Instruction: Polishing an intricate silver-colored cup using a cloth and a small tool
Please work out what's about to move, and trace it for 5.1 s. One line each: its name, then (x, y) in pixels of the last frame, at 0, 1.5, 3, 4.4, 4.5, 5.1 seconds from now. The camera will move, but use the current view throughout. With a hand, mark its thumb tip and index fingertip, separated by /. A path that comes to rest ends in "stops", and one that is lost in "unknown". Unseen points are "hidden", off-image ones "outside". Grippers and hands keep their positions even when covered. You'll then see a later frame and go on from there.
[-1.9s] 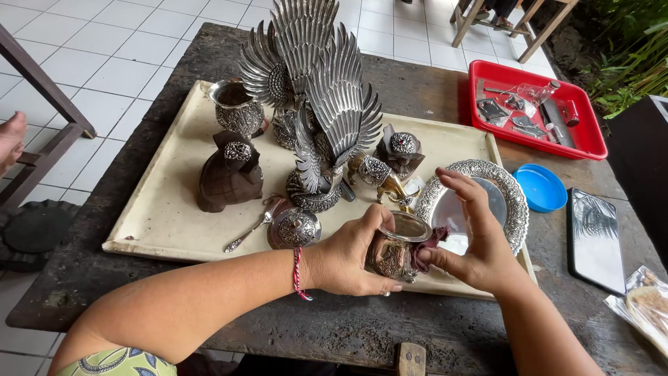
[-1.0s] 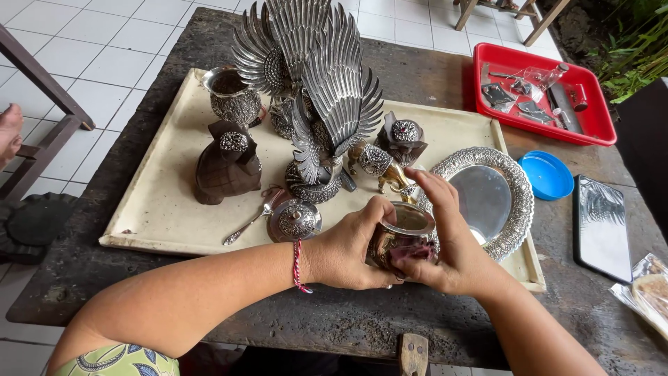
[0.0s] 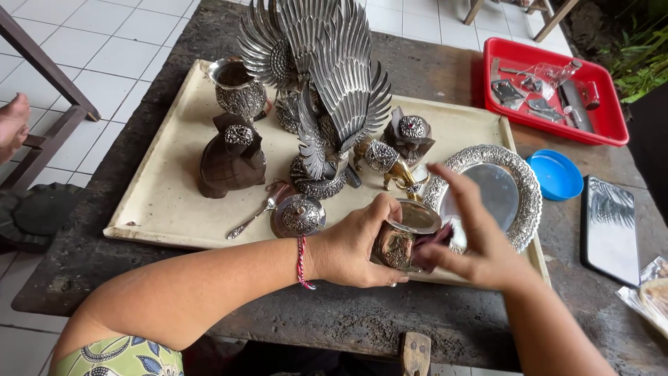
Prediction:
right hand: (424, 254)/(436, 170) (418, 258)/(431, 170) (411, 268)/(423, 175) (407, 271)/(428, 175) (416, 265)/(436, 170) (420, 265)/(440, 168)

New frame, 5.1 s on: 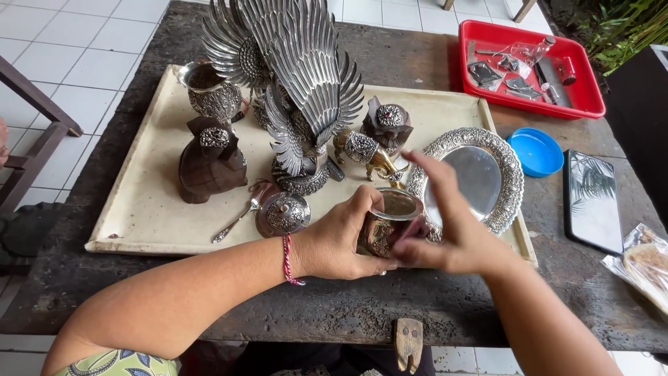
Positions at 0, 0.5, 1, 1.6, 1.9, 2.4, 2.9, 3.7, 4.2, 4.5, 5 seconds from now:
maroon polishing cloth: (409, 234) (408, 240) (419, 225) (410, 236) (403, 241) (418, 225) (404, 243) (411, 234) (420, 220) (425, 218) (413, 229)
right hand: (402, 253)/(414, 156) (398, 255)/(409, 157) (413, 235)/(437, 140) (405, 252)/(421, 152) (393, 258)/(402, 161) (416, 241)/(438, 143) (394, 261)/(399, 168) (403, 255)/(418, 150) (415, 238)/(439, 137) (424, 226)/(448, 130) (398, 239)/(433, 139)

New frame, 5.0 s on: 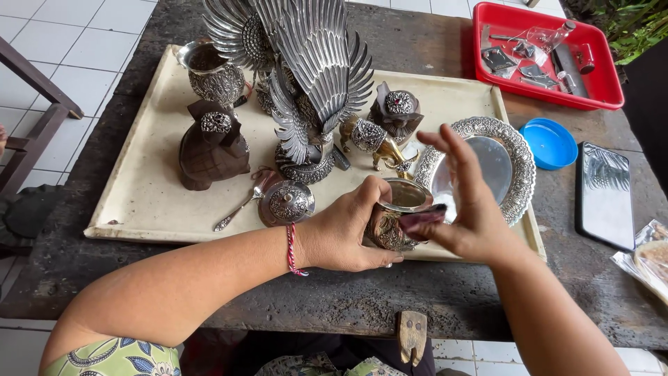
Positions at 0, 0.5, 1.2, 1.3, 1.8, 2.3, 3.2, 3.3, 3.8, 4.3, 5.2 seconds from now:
maroon polishing cloth: (422, 220) (418, 226) (415, 231) (428, 215) (419, 225) (424, 220) (419, 227) (418, 229) (428, 215) (408, 233) (431, 213)
right hand: (405, 230)/(447, 126) (408, 252)/(437, 130) (404, 253)/(430, 138) (425, 234)/(464, 119) (407, 247)/(433, 138) (416, 245)/(441, 130) (407, 250)/(424, 146) (408, 252)/(421, 146) (423, 231)/(448, 130) (395, 256)/(403, 158) (421, 227)/(451, 125)

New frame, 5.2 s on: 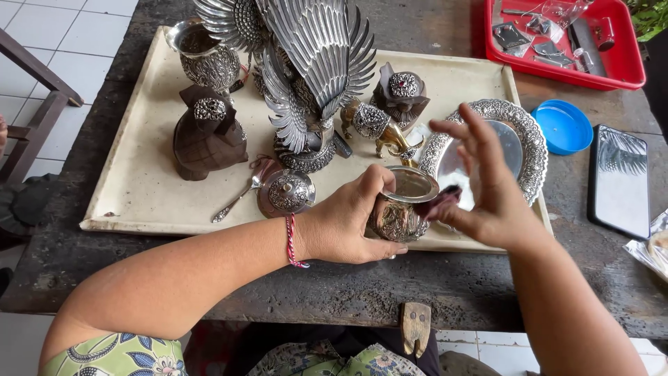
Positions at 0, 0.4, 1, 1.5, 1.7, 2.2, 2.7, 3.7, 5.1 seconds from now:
maroon polishing cloth: (437, 204) (438, 205) (431, 217) (424, 219) (440, 204) (442, 208) (407, 222) (432, 205) (436, 214)
left hand: (401, 255)/(391, 191) (402, 254)/(391, 194) (401, 256)/(389, 193) (402, 254)/(389, 192) (401, 255)/(390, 193) (401, 259)/(391, 192) (410, 252)/(400, 175) (402, 256)/(407, 188) (403, 259)/(406, 190)
right hand: (427, 218)/(461, 110) (428, 220)/(462, 108) (423, 234)/(453, 116) (412, 232)/(447, 123) (430, 219)/(439, 129) (434, 213)/(422, 204) (408, 218)/(398, 202) (423, 215)/(433, 123) (440, 212)/(477, 107)

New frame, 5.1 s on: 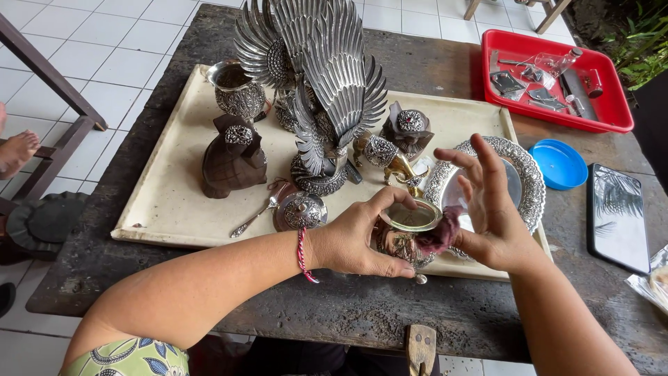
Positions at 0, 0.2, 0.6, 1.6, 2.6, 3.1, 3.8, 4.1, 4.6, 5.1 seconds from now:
small ornate silver cup: (408, 235) (410, 240) (407, 236) (408, 230) (399, 224) (400, 223) (400, 228) stops
maroon polishing cloth: (440, 232) (421, 255) (413, 247) (427, 236) (412, 244) (404, 242) (404, 239) (404, 237) (417, 230) (405, 240)
left hand: (410, 275)/(413, 212) (408, 287)/(419, 215) (407, 282)/(414, 212) (413, 271)/(414, 210) (409, 266)/(414, 207) (405, 261)/(407, 204) (409, 269)/(411, 204) stops
right hand: (444, 231)/(476, 138) (421, 255)/(435, 164) (416, 251)/(415, 174) (423, 241)/(443, 154) (431, 273)/(413, 241) (403, 268)/(407, 244) (412, 246)/(410, 244) (416, 238)/(414, 246) (423, 226)/(432, 228) (418, 239)/(413, 241)

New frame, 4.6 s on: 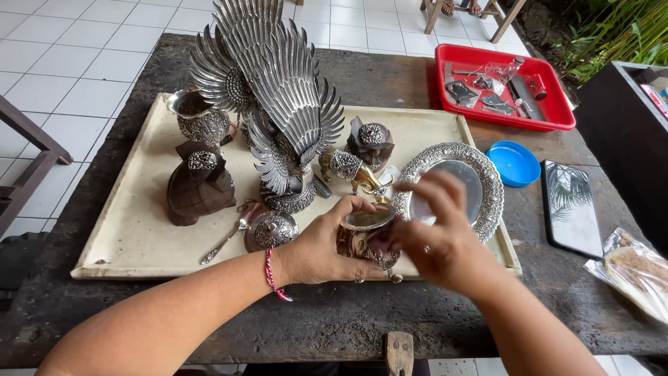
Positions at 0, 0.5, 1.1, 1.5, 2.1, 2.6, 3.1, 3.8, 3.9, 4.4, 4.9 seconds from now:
maroon polishing cloth: (383, 240) (372, 251) (388, 234) (371, 250) (382, 242) (371, 250) (391, 234) (391, 237) (370, 253) (391, 237) (370, 251)
right hand: (389, 236)/(396, 237) (385, 249)/(381, 252) (386, 243)/(389, 233) (387, 247)/(386, 255) (389, 243)/(392, 236) (388, 248)/(386, 253) (388, 240)/(395, 231) (389, 240)/(392, 235) (385, 255)/(379, 262) (394, 240)/(390, 236) (388, 251)/(386, 256)

